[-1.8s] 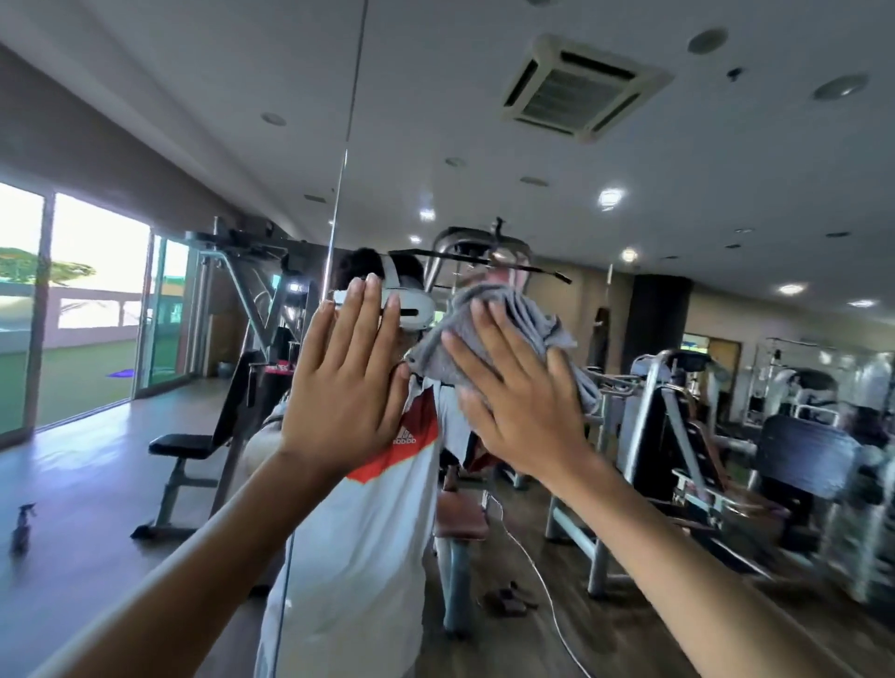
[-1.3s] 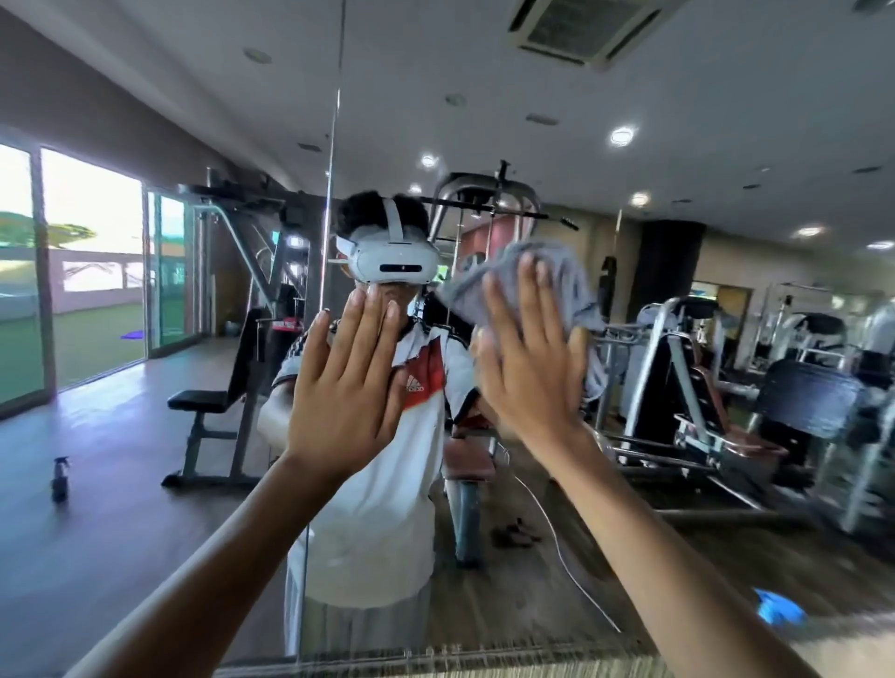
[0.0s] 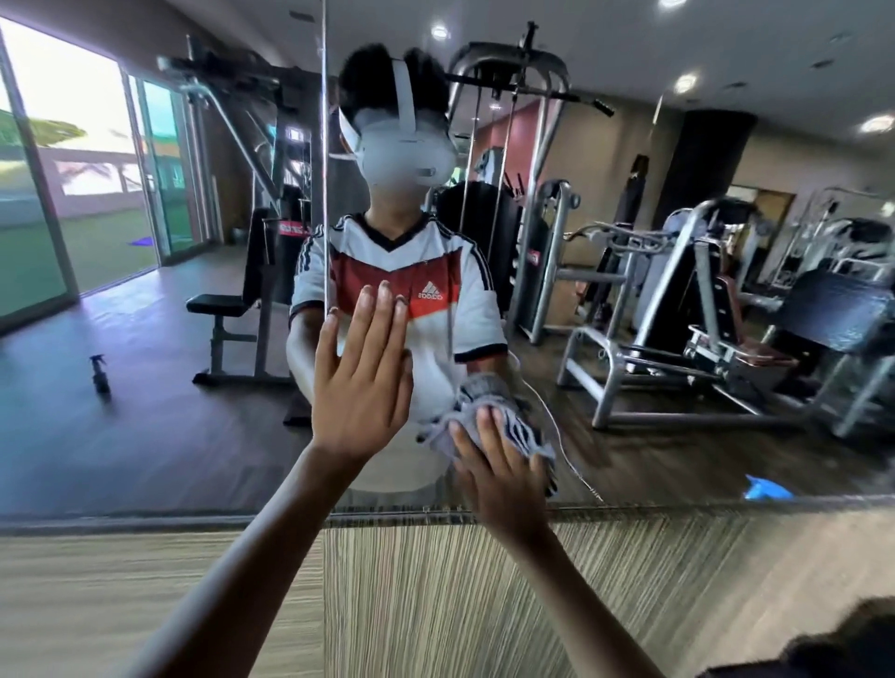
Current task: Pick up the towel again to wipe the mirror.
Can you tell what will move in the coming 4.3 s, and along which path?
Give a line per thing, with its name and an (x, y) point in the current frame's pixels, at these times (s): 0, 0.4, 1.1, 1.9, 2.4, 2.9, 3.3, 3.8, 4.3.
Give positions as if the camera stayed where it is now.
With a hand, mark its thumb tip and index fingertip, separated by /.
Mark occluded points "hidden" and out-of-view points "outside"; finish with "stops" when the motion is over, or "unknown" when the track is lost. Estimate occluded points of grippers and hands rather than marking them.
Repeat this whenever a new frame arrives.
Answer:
gray towel: (489, 426) (527, 380) (475, 391) (561, 314) (545, 210) outside outside outside outside
left hand: (399, 352)/(390, 299) (399, 353)/(391, 300) (390, 400)/(389, 348) (386, 271)/(375, 214) (395, 75)/outside outside outside outside outside
right hand: (458, 449)/(464, 402) (480, 381)/(516, 350) (443, 420)/(445, 375) (533, 338)/(524, 291) (519, 264)/(476, 223) (510, 54)/outside outside outside outside

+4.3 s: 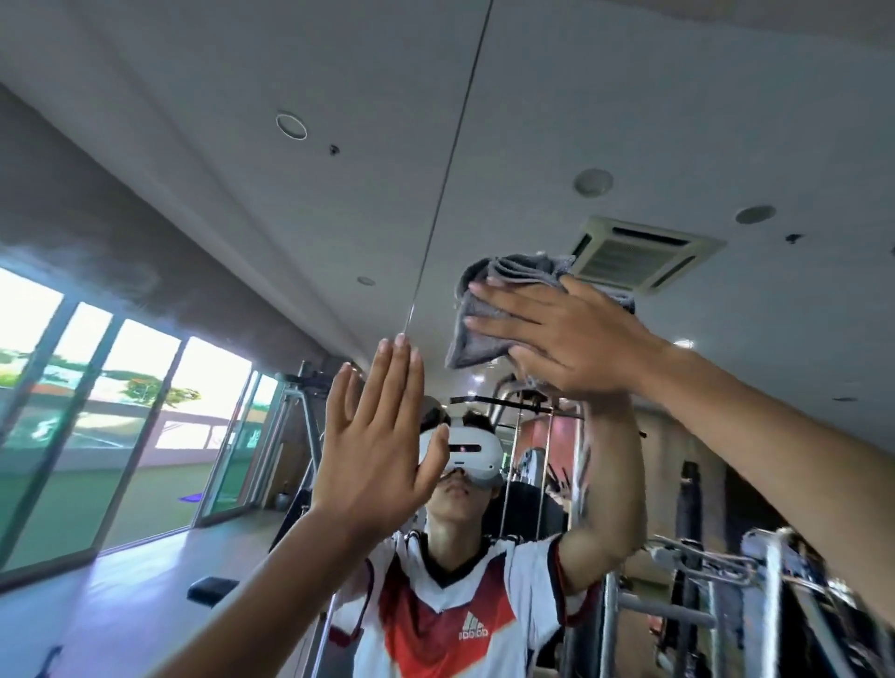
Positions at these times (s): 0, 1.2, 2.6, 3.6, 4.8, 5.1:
gray towel: (523, 301) (495, 436) (475, 524) (495, 659) outside outside
left hand: (444, 420)/(412, 355) (409, 580)/(368, 508) outside outside outside outside
right hand: (513, 345)/(472, 310) (486, 489)/(436, 451) (439, 564)/(426, 491) outside/(418, 654) outside outside

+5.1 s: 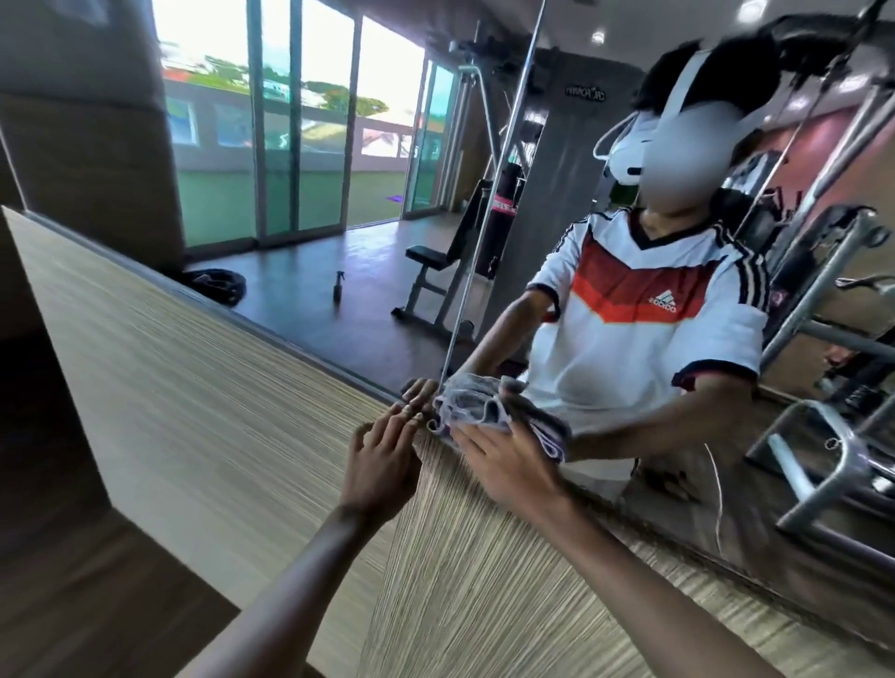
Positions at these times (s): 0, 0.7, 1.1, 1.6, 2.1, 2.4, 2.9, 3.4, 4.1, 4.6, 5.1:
gray towel: (498, 414) (539, 439) (482, 405) (531, 437) (573, 460) (500, 427) (747, 542) (763, 550) (852, 601) outside outside
left hand: (410, 457)/(416, 421) (407, 415)/(366, 387) (415, 415)/(370, 388) (414, 412)/(373, 391) (419, 419)/(375, 394) (420, 415)/(374, 392) (525, 471)/(464, 457) (609, 512)/(542, 502) (633, 523)/(549, 506) (591, 514)/(532, 514) (839, 630)/(749, 618)
right hand: (493, 460)/(463, 427) (524, 468)/(498, 442) (455, 439)/(436, 401) (521, 462)/(489, 435) (561, 483)/(530, 457) (475, 452)/(455, 427) (714, 567)/(691, 542) (751, 584)/(702, 549) (820, 625)/(789, 588) outside outside

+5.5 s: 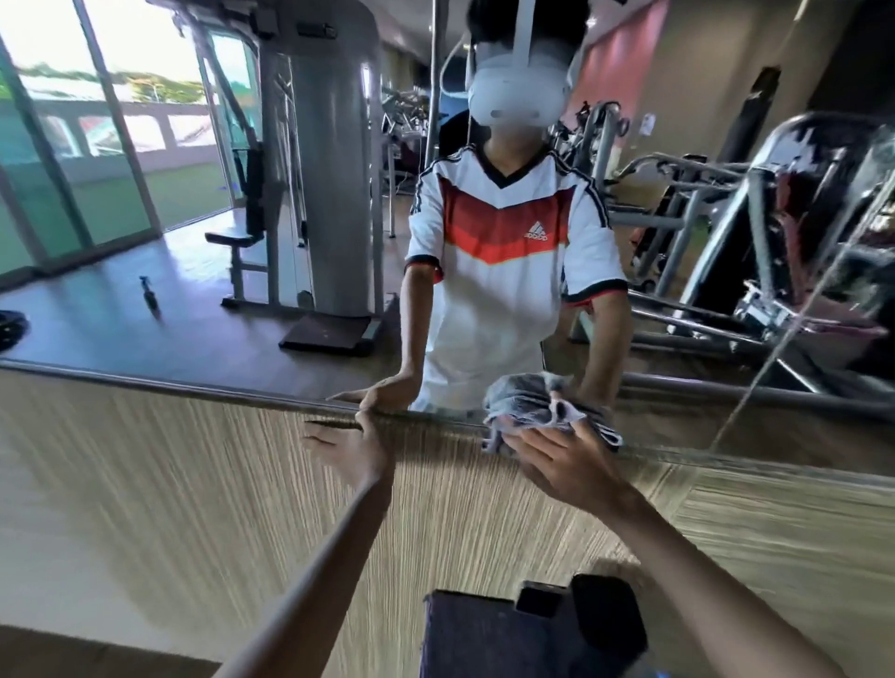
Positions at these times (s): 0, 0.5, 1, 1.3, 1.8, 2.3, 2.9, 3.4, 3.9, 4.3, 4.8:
gray towel: (545, 412) (531, 411) (701, 417) (633, 389) (669, 359) (725, 294) (672, 292) (716, 243) (759, 156) (838, 128) (887, 97)
left hand: (356, 414)/(302, 431) (421, 418)/(366, 420) (516, 388)/(498, 335) (542, 317)/(558, 266) (546, 316)/(561, 263) (548, 319)/(563, 267) (547, 321)/(562, 269) (565, 289)/(571, 241) (604, 204)/(604, 127) (604, 206)/(606, 127) (597, 207)/(601, 134)
right hand: (523, 449)/(508, 424) (501, 447)/(483, 417) (673, 427)/(678, 393) (600, 395)/(612, 362) (635, 363)/(659, 325) (679, 306)/(722, 260) (622, 315)/(650, 264) (670, 266)/(698, 213) (696, 182)/(747, 112) (762, 134)/(837, 70) (813, 89)/(894, 29)

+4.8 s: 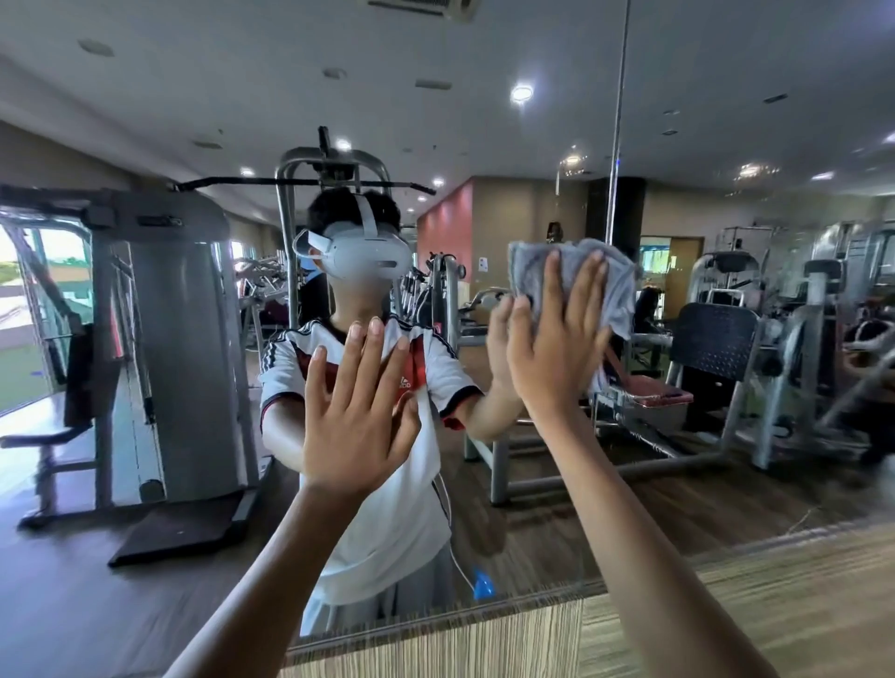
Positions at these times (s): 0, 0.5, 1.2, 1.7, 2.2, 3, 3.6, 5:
gray towel: (571, 294) (581, 262) (521, 213) (563, 177) (582, 139) (521, 199) (516, 177) outside
left hand: (405, 390)/(391, 334) (406, 395)/(391, 336) (402, 293)/(377, 235) (402, 257)/(383, 180) (402, 254)/(382, 183) (402, 258)/(382, 188) (400, 260)/(377, 196) outside
right hand: (526, 292)/(558, 254) (550, 277)/(573, 227) (490, 241)/(508, 185) (528, 197)/(554, 148) (550, 162)/(578, 107) (495, 236)/(495, 183) (487, 214)/(482, 158) outside

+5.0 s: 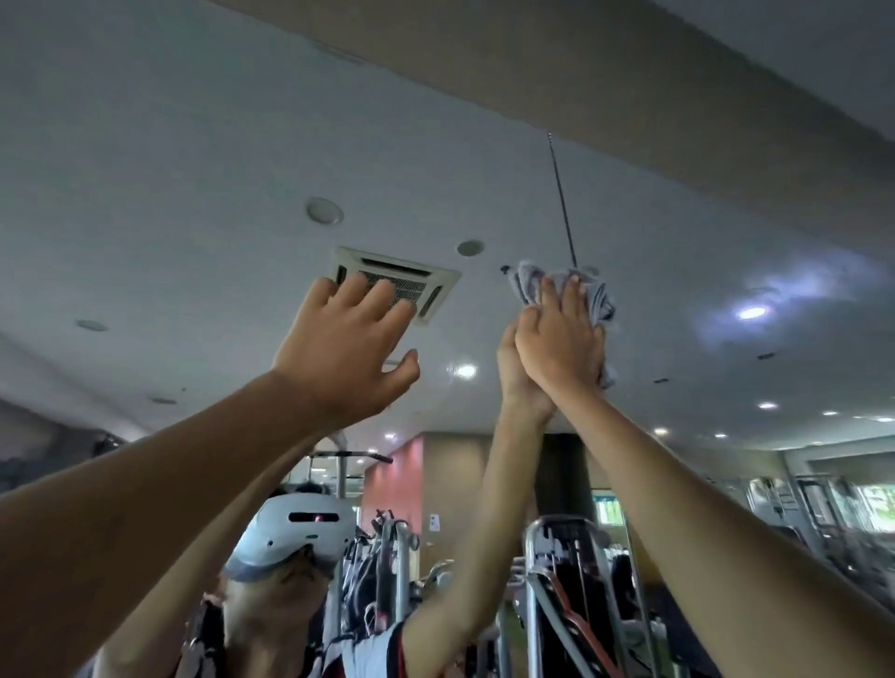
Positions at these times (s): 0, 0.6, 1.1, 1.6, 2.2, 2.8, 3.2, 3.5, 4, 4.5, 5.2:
gray towel: (562, 301) (552, 266) (572, 287) (506, 287) (447, 262) (361, 227) (316, 198) (384, 228) (289, 200) (110, 169) outside
left hand: (409, 352)/(383, 325) (415, 332)/(400, 259) (415, 335)/(398, 260) (408, 330)/(378, 254) (325, 325)/(311, 268) (159, 297)/(176, 233) (170, 303)/(172, 238) (164, 295)/(153, 219) (88, 302)/(127, 255) outside/(1, 241) outside
right hand: (539, 306)/(555, 274) (526, 267)/(538, 237) (548, 292)/(554, 264) (490, 313)/(472, 273) (429, 285)/(414, 243) (333, 243)/(334, 207) (276, 196)/(292, 171) (349, 228)/(362, 196) (254, 215)/(255, 177) (75, 195)/(65, 152) outside

